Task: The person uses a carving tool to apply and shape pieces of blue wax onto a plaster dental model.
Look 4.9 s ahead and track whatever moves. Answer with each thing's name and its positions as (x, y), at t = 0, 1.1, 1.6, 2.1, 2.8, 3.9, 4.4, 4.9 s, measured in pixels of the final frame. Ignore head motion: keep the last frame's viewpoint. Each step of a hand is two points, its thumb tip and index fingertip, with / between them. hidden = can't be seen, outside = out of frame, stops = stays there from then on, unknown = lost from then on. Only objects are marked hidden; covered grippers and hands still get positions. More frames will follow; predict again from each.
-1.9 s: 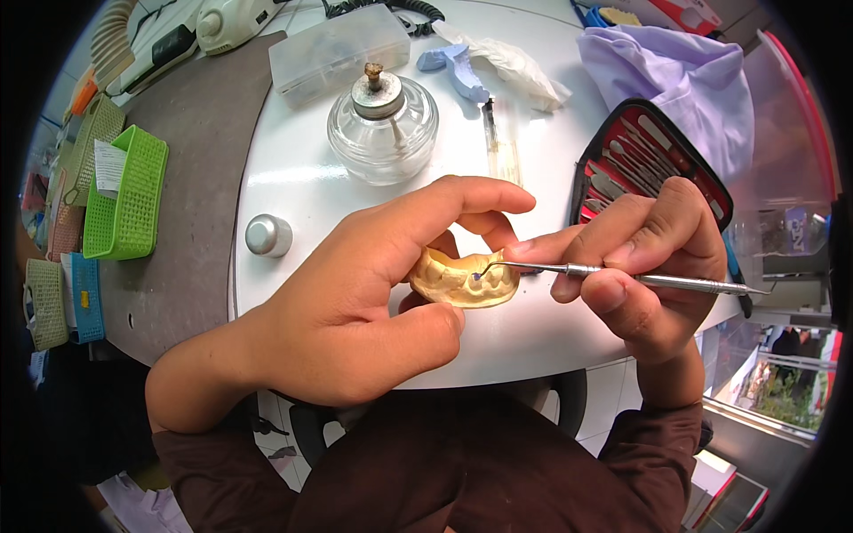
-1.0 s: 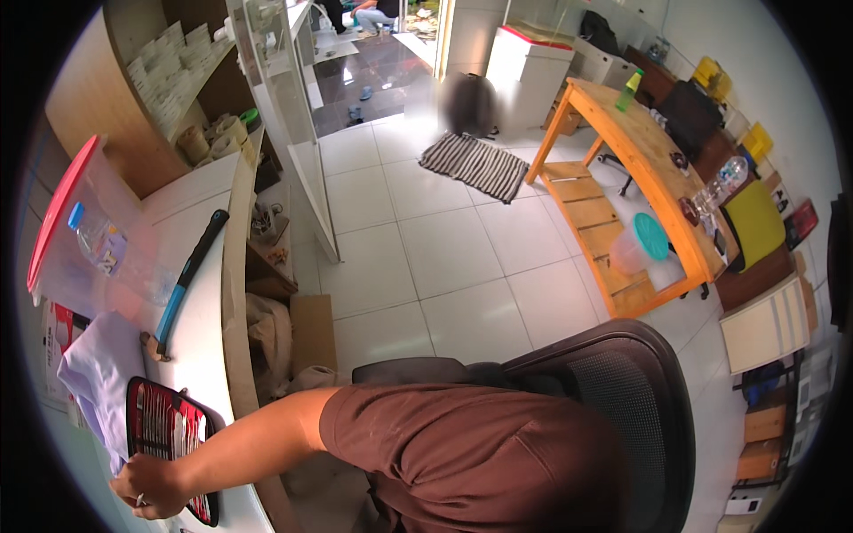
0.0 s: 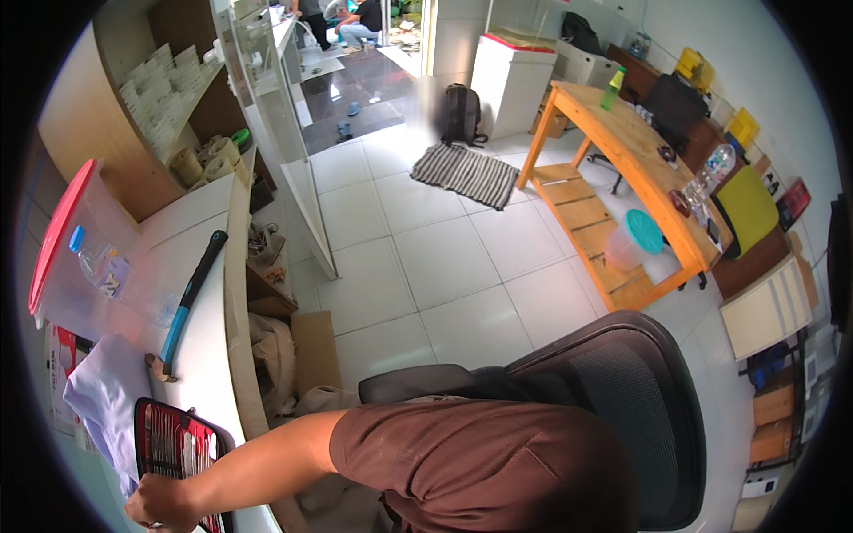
metal wax carving tool: hidden (176, 507) (173, 528) hidden outside outside outside outside
right hand: (156, 530)/(151, 520) (162, 528)/(158, 518) outside unknown

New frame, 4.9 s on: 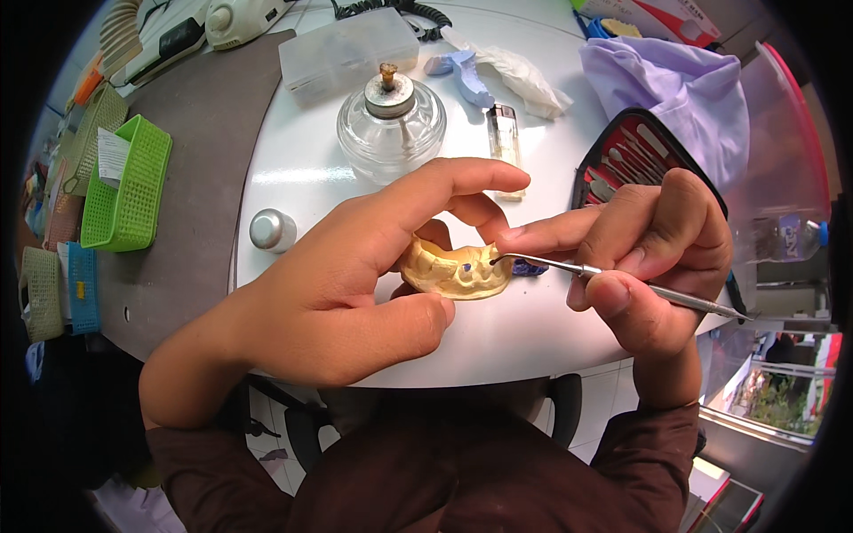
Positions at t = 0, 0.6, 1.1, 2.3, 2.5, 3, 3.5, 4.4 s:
yellow plaster dental model: (456, 270) (460, 282) (460, 284) (471, 302) (471, 305) (467, 311) (455, 301) (452, 288)
metal wax carving tool: (624, 282) (608, 291) (610, 296) (555, 162) (545, 157) (533, 158) (621, 245) (574, 366)
left hand: (447, 324)/(501, 179) (436, 331)/(498, 182) (440, 335)/(503, 182) (433, 337)/(524, 237) (433, 338)/(525, 239) (438, 352)/(526, 250) (429, 348)/(508, 243) (430, 340)/(495, 232)
right hand: (595, 283)/(647, 254) (573, 297)/(627, 267) (574, 308)/(631, 273) (549, 181)/(509, 105) (525, 173)/(492, 108) (511, 171)/(484, 116) (581, 255)/(593, 207) (555, 335)/(577, 353)

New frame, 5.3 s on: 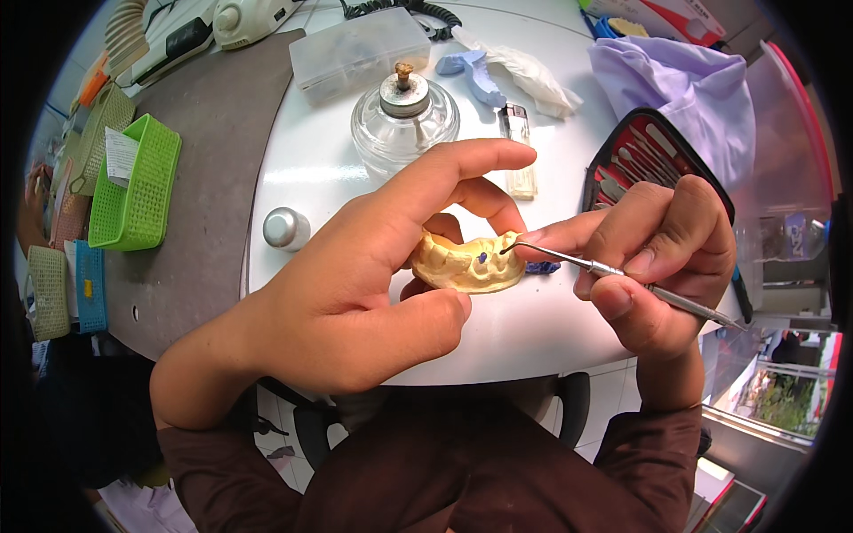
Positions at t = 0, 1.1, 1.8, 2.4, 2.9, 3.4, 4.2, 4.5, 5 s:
yellow plaster dental model: (468, 264) (469, 271) (470, 272) (471, 275) (486, 290) (483, 294) (456, 285) (451, 301) (441, 275)
metal wax carving tool: (626, 280) (614, 290) (616, 291) (630, 169) (571, 152) (539, 142) (531, 147) (543, 150) (569, 350)
left hand: (481, 313)/(501, 159) (467, 327)/(509, 167) (462, 333)/(513, 165) (452, 330)/(512, 168) (466, 345)/(543, 211) (459, 343)/(541, 224) (482, 358)/(496, 255) (468, 362)/(498, 288) (441, 329)/(471, 260)
right hand: (600, 289)/(654, 255) (574, 305)/(637, 271) (583, 307)/(640, 269) (643, 197)/(612, 111) (567, 177)/(542, 115) (529, 173)/(501, 113) (514, 176)/(489, 116) (514, 169)/(494, 116) (552, 333)/(580, 354)

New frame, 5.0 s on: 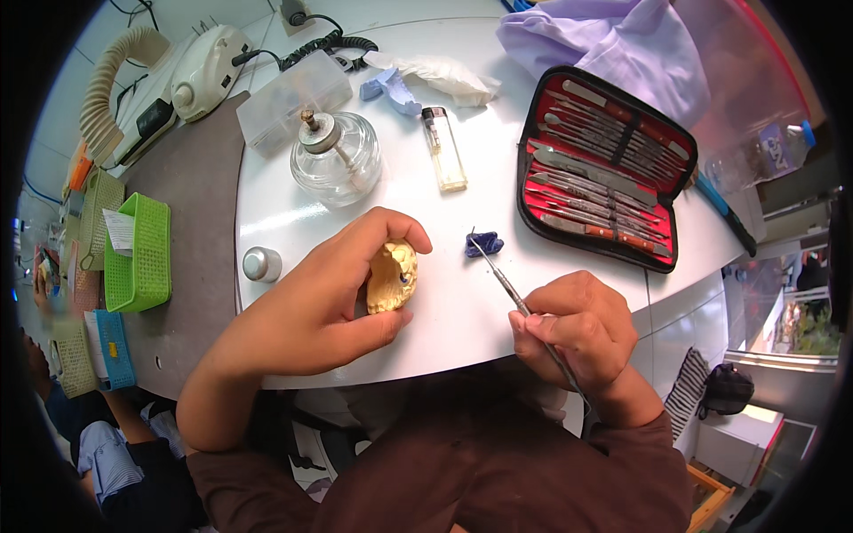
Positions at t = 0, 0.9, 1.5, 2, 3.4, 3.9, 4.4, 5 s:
yellow plaster dental model: (392, 277) (387, 263) (391, 272) (399, 281) (369, 239) stops
metal wax carving tool: (533, 324) (521, 333) (573, 256) (444, 128) (485, 254) (482, 256) (483, 254) (484, 245)
left hand: (403, 325)/(417, 258) (415, 322)/(403, 240) (425, 332)/(405, 253) (440, 343)/(412, 273) (425, 308)/(386, 211) (427, 309)/(387, 212) (424, 313)/(386, 213) (425, 321)/(394, 212)
right hand: (516, 310)/(541, 325) (514, 315)/(530, 339) (547, 252)/(542, 235) (414, 135)/(387, 117) (450, 286)/(531, 225) (446, 288)/(527, 228) (453, 286)/(519, 219) (446, 276)/(522, 213)

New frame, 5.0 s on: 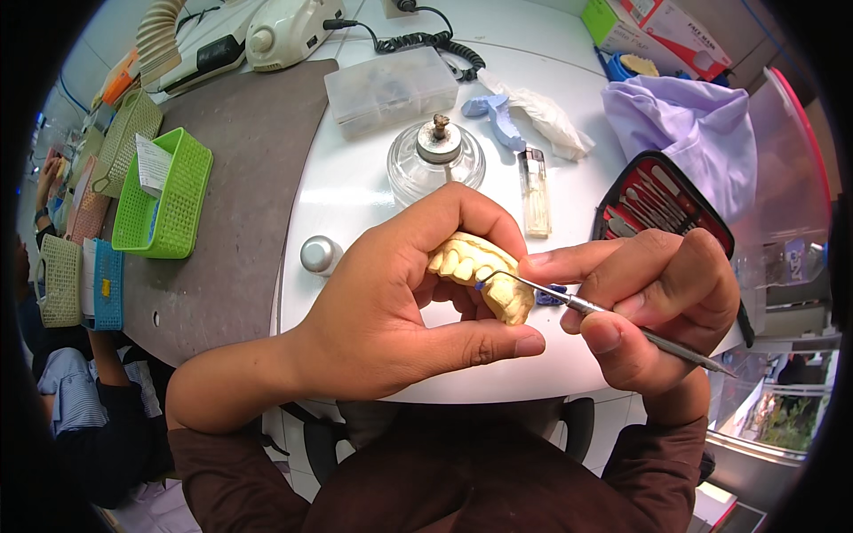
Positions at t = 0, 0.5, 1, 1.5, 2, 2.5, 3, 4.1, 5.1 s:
yellow plaster dental model: (482, 273) (485, 277) (485, 284) (486, 289) (479, 284) (482, 292) (483, 298) (482, 331) (492, 308)
metal wax carving tool: (610, 317) (611, 316) (611, 312) (623, 307) (598, 192) (562, 195) (557, 194) (567, 379) (633, 412)
left hand: (517, 363)/(518, 256) (516, 378)/(519, 261) (524, 387)/(517, 265) (518, 386)/(516, 273) (524, 353)/(507, 262) (513, 362)/(498, 269) (509, 369)/(502, 278) (487, 393)/(499, 317) (498, 374)/(515, 301)
right hand: (579, 338)/(639, 296) (578, 335)/(642, 299) (583, 336)/(645, 291) (602, 320)/(658, 282) (574, 202)/(561, 149) (533, 207)/(516, 160) (528, 208)/(512, 158) (561, 357)/(577, 377) (584, 417)/(633, 396)

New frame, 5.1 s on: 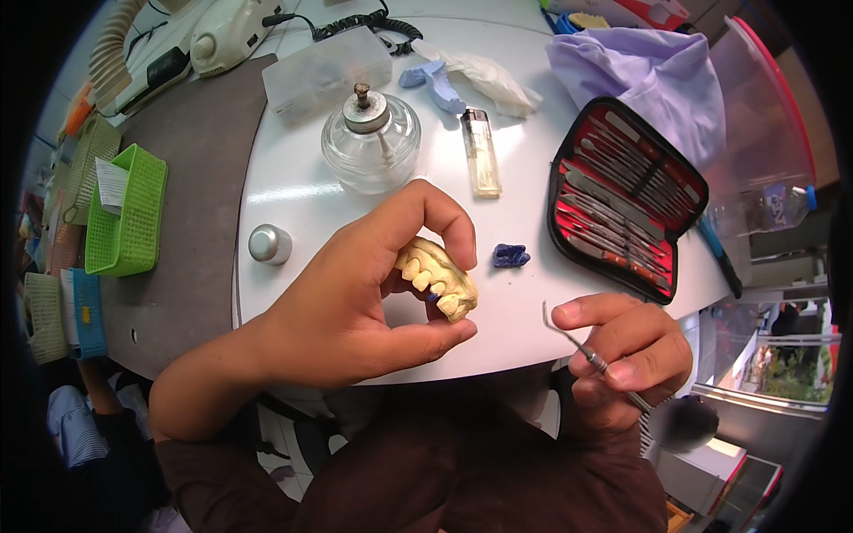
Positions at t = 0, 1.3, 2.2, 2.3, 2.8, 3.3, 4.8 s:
yellow plaster dental model: (437, 276) (443, 288) (440, 280) (435, 274) (442, 283) (453, 303) (439, 298)
metal wax carving tool: (610, 374) (543, 357) (570, 337) (588, 290) (498, 152) (488, 150) (615, 281)
left hand: (455, 346)/(458, 264) (464, 351)/(457, 269) (464, 345)/(452, 262) (462, 330)/(447, 261) (448, 314)/(454, 263) (439, 321)/(462, 274) (432, 322)/(456, 275)
right hand: (557, 384)/(607, 356) (506, 353)/(562, 347) (536, 343)/(600, 326) (549, 309)/(616, 279) (465, 156)/(433, 115) (458, 158)/(423, 112) (574, 296)/(584, 260)

